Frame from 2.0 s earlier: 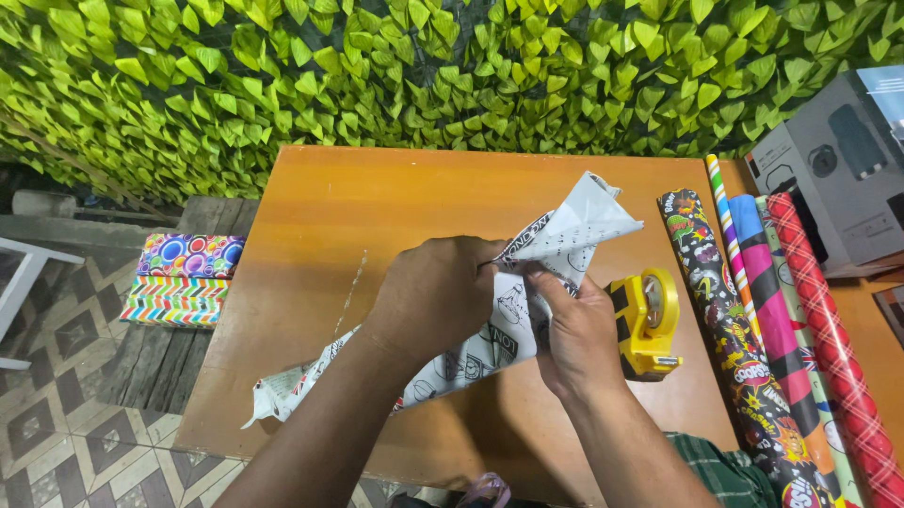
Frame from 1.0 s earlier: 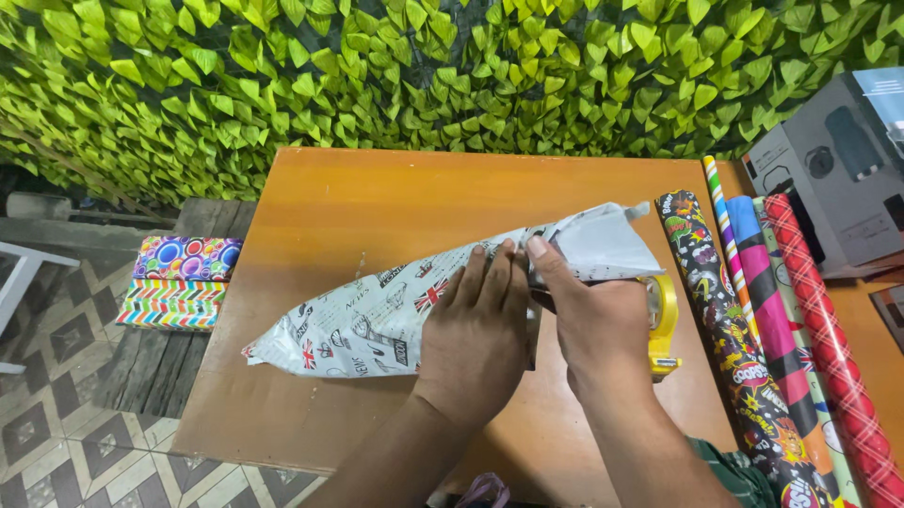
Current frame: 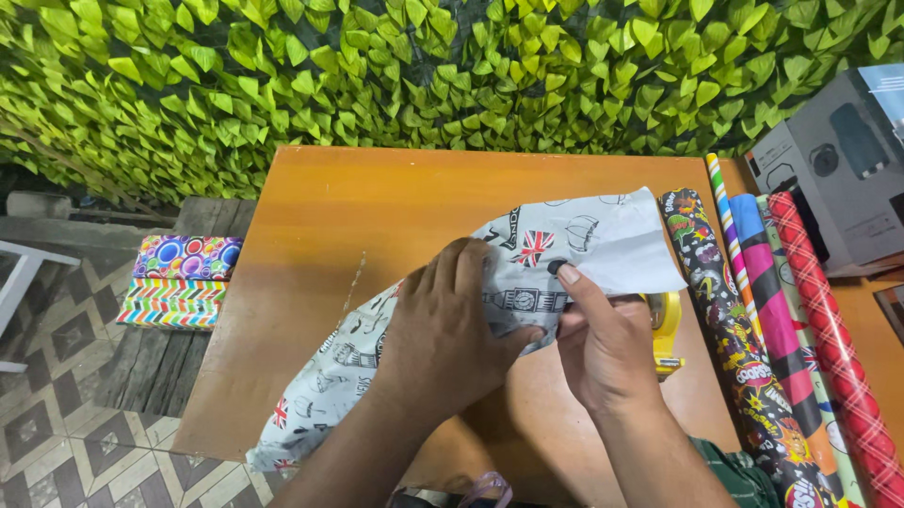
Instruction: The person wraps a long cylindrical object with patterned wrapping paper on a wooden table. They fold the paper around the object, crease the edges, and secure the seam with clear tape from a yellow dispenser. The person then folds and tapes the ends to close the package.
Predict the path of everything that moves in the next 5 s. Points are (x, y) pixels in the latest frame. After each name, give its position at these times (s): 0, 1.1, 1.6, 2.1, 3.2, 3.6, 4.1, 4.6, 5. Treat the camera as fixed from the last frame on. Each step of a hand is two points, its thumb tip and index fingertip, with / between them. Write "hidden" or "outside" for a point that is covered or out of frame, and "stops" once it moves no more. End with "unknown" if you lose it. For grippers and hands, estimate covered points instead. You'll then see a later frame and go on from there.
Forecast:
long package in white London-print paper: (452, 317) (469, 337) (477, 337) (485, 339) (423, 327) (432, 319) (454, 257) (455, 269) (453, 279)
left hand: (533, 337)/(477, 250) (539, 207)/(533, 215) (555, 222)/(524, 236) (556, 207)/(509, 190) (419, 358)/(395, 294) (436, 359)/(398, 324) (510, 339)/(470, 289) (467, 316)/(419, 262) (469, 309)/(412, 256)
right hand: (568, 274)/(571, 246) (553, 288)/(551, 263) (565, 289)/(557, 267) (569, 284)/(560, 264) (560, 294)/(544, 272) (572, 308)/(548, 281) (543, 301)/(555, 265) (515, 309)/(523, 272) (513, 306)/(519, 276)

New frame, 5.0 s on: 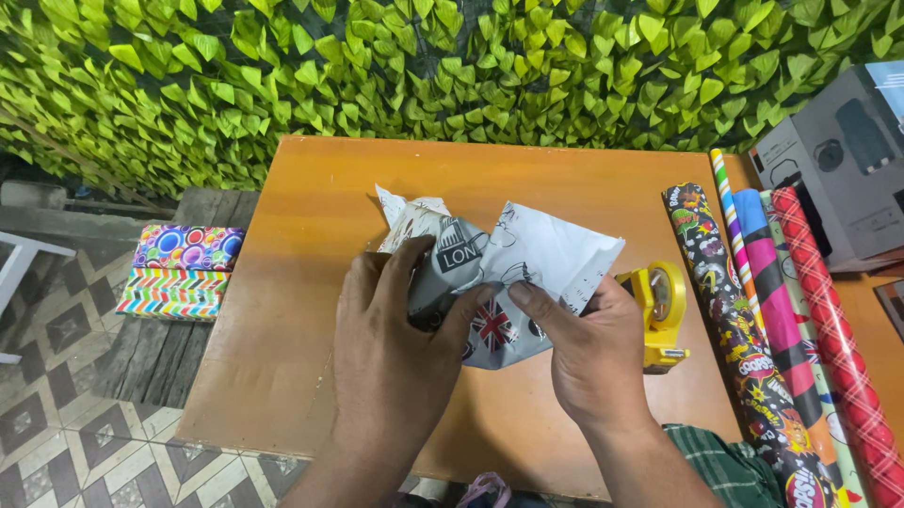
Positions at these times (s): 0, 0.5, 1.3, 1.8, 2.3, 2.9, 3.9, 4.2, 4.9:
long package in white London-print paper: (463, 265) (469, 259) (460, 263) (472, 266) (453, 288) (457, 293) (459, 294) stops
left hand: (480, 295)/(423, 241) (457, 322)/(448, 314) (442, 294)/(412, 303) (480, 305)/(440, 179) (480, 275)/(459, 256) (462, 260)/(451, 260) (461, 244)/(442, 259) (455, 246)/(445, 255) (466, 251)/(456, 257)
right hand: (523, 293)/(529, 263) (539, 280)/(543, 256) (527, 283)/(529, 270) (524, 292)/(523, 267) (510, 303)/(508, 281) (537, 300)/(538, 274) (527, 287)/(519, 279) (541, 303)/(516, 287) (516, 284)/(518, 261)

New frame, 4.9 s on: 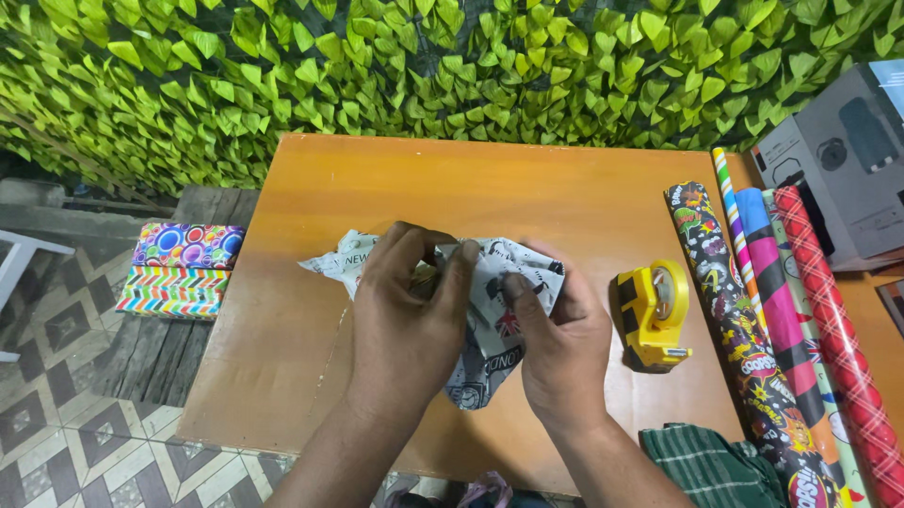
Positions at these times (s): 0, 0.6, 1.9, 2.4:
long package in white London-print paper: (466, 294) (464, 290) (455, 284) (445, 286)
left hand: (468, 248)/(457, 253) (469, 264)/(456, 280) (478, 325)/(443, 273) (486, 331)/(449, 285)
right hand: (516, 281)/(518, 258) (544, 264)/(536, 266) (558, 267)/(554, 259) (558, 264)/(576, 244)

